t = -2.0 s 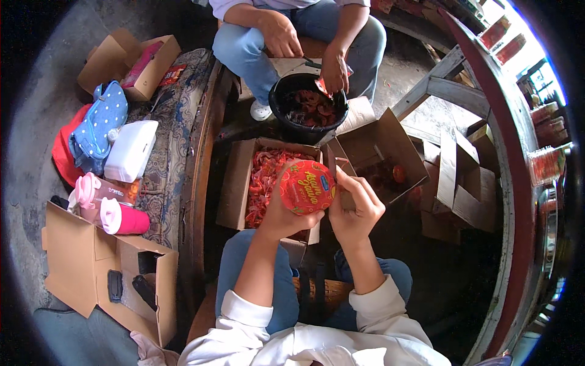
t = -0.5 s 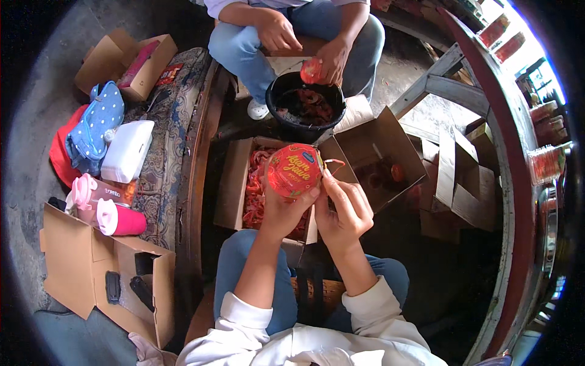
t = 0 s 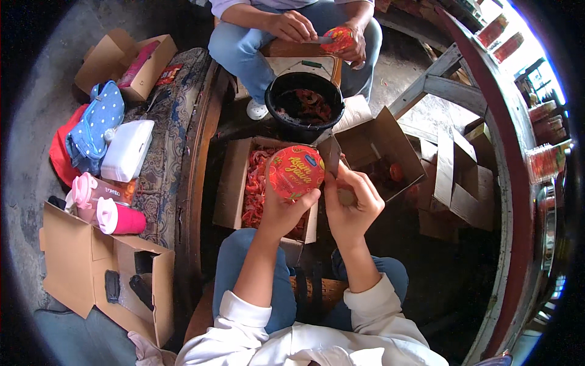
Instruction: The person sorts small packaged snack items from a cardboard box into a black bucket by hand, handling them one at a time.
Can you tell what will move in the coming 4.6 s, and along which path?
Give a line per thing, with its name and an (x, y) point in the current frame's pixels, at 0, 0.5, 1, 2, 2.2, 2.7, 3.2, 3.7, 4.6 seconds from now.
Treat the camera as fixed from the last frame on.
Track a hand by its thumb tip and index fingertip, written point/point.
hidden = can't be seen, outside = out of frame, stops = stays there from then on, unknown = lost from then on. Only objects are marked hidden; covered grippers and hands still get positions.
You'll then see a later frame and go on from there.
plastic drink cup with red foil lid: (296, 173) (294, 171) (302, 175) (276, 168) (266, 165) (246, 159) (279, 163) (291, 167) (283, 163)
small metal knife blade: (334, 159) (323, 167) (330, 162) (328, 155) (324, 156) (293, 191) (318, 160) (319, 162) (327, 151)
left hand: (317, 190)/(290, 154) (316, 188)/(291, 154) (322, 197)/(300, 157) (299, 184)/(277, 151) (286, 177)/(264, 147) (270, 165)/(242, 144) (303, 177)/(274, 145) (314, 184)/(288, 148) (304, 181)/(278, 146)
right hand: (331, 178)/(336, 162) (324, 183)/(327, 169) (332, 180)/(334, 164) (327, 175)/(332, 160) (322, 176)/(328, 156) (302, 201)/(296, 171) (326, 171)/(324, 158) (326, 175)/(323, 158) (328, 168)/(333, 153)

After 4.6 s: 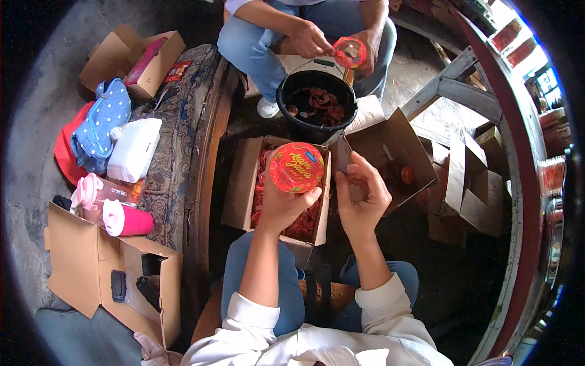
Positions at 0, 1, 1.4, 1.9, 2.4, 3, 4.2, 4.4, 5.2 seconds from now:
plastic drink cup with red foil lid: (296, 168) (307, 167) (305, 167) (314, 173) (322, 187) (333, 194) (328, 192) (329, 192) (320, 180)
small metal knife blade: (342, 156) (334, 167) (345, 158) (345, 168) (340, 193) (346, 198) (337, 195) (338, 194) (351, 184)
left hand: (318, 187)/(292, 150) (327, 185)/(298, 151) (328, 186)/(299, 149) (333, 192)/(313, 152) (336, 209)/(323, 163) (344, 215)/(339, 175) (334, 215)/(334, 173) (336, 214)/(334, 173) (333, 199)/(320, 160)
right hand: (343, 175)/(349, 160) (336, 180)/(337, 165) (344, 178)/(351, 162) (356, 179)/(355, 167) (354, 200)/(344, 185) (358, 207)/(346, 192) (355, 204)/(341, 190) (355, 204)/(341, 191) (377, 196)/(364, 184)

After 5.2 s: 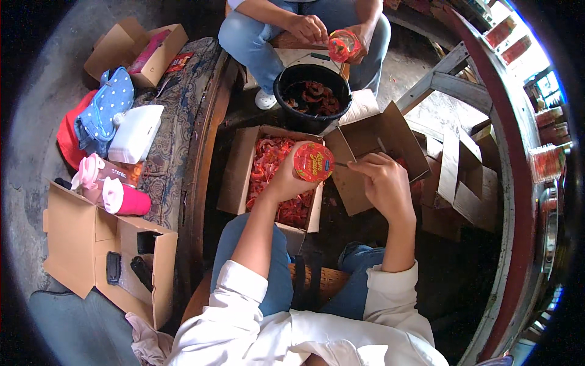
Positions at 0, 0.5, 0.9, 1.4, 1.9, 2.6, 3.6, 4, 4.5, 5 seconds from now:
plastic drink cup with red foil lid: (313, 162) (314, 154) (321, 160) (321, 161) (321, 156) (316, 151) (308, 146) (299, 148) (292, 119) (288, 101)
small metal knife blade: (341, 165) (341, 152) (332, 155) (329, 160) (330, 150) (319, 144) (345, 156) (377, 148) (406, 151) (407, 142)
left hand: (325, 180)/(313, 143) (328, 169)/(309, 138) (335, 173)/(315, 144) (337, 174)/(316, 145) (338, 170)/(318, 140) (335, 162)/(311, 133) (324, 156)/(301, 131) (313, 157)/(290, 134) (302, 125)/(284, 110) (294, 110)/(286, 93)
right hand: (366, 177)/(353, 165) (353, 162)/(347, 150) (342, 165)/(335, 153) (341, 169)/(334, 157) (342, 158)/(334, 148) (331, 142)/(330, 139) (359, 168)/(353, 150) (376, 162)/(385, 147) (401, 164)/(411, 153) (403, 152)/(413, 144)

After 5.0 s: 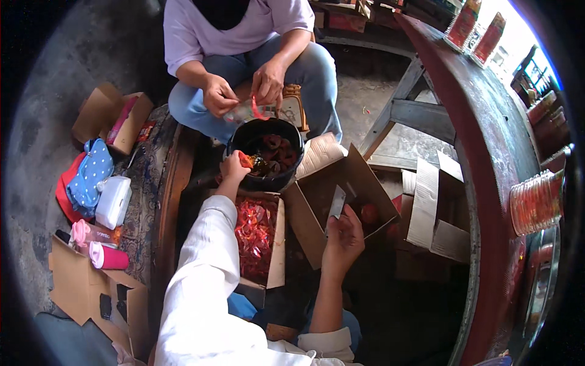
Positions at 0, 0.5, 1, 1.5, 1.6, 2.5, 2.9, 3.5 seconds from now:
plastic drink cup with red foil lid: (241, 161) (239, 158) (241, 165) (243, 160) (244, 165) (242, 153) (255, 168) (220, 210)
small metal knife blade: (336, 205) (334, 204) (335, 204) (339, 202) (341, 202) (340, 204) (333, 205) (306, 220)
left hand: (249, 169)/(239, 153) (249, 153)/(247, 151) (251, 173)/(246, 161) (253, 172)/(245, 157) (254, 174)/(244, 159) (254, 161)/(241, 147) (263, 172)/(249, 162) (234, 227)/(218, 195)
right hand: (330, 219)/(345, 206) (329, 219)/(343, 206) (329, 219)/(344, 206) (331, 219)/(346, 207) (332, 219)/(347, 206) (332, 221)/(348, 208) (324, 222)/(340, 208) (297, 239)/(314, 219)

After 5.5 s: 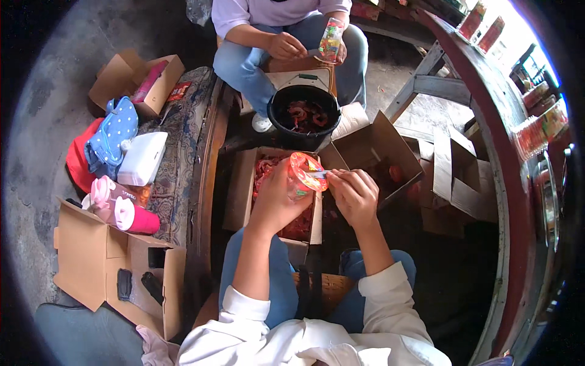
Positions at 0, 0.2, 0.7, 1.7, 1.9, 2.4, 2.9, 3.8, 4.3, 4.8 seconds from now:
plastic drink cup with red foil lid: (304, 175) (312, 180) (314, 181) (311, 185) (307, 181) (311, 181) (308, 180) (301, 182) (306, 183) (305, 177)
small metal knife blade: (318, 173) (324, 179) (331, 177) (332, 180) (335, 175) (337, 158) (327, 173) (315, 169) (321, 163) (318, 166)
left hand: (314, 196)/(300, 162) (319, 198)/(310, 166) (320, 201)/(314, 172) (317, 209)/(315, 178) (313, 205)/(306, 169) (310, 197)/(307, 166) (313, 199)/(307, 165) (306, 203)/(306, 179) (309, 202)/(304, 169) (311, 188)/(302, 161)
right hand: (334, 184)/(332, 176) (338, 186)/(335, 177) (340, 180)/(338, 162) (344, 184)/(339, 168) (351, 178)/(346, 167) (341, 177)/(341, 171) (326, 176)/(330, 174) (325, 179)/(326, 176) stops

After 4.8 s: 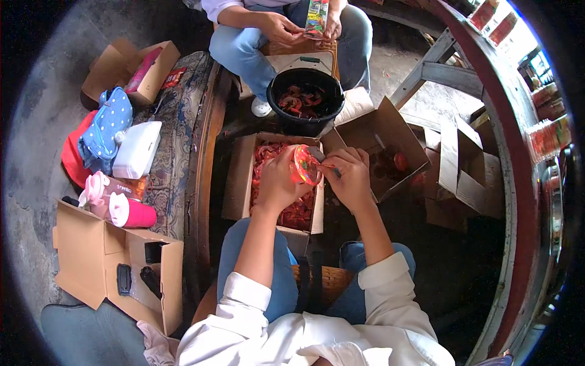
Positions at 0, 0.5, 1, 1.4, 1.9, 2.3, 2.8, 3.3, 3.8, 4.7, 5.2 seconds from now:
small metal knife blade: (318, 155) (321, 152) (318, 156) (318, 155) (334, 157) (335, 161) (324, 167) (322, 170) (323, 173) (364, 135) (328, 157)
left hand: (311, 178)/(301, 149) (315, 178)/(304, 155) (305, 190)/(302, 168) (303, 193)/(302, 172) (310, 183)/(303, 158) (313, 177)/(298, 148) (316, 181)/(304, 150) (318, 189)/(308, 157) (319, 193)/(312, 168) (314, 191)/(310, 161) (315, 192)/(307, 156)
right hand: (321, 168)/(326, 166) (324, 168)/(329, 164) (326, 170)/(327, 165) (328, 167)/(328, 165) (338, 165)/(339, 157) (355, 162)/(355, 160) (342, 172)/(340, 168) (339, 173)/(339, 172) (336, 176)/(336, 173) (360, 157)/(361, 150) (334, 174)/(337, 170)

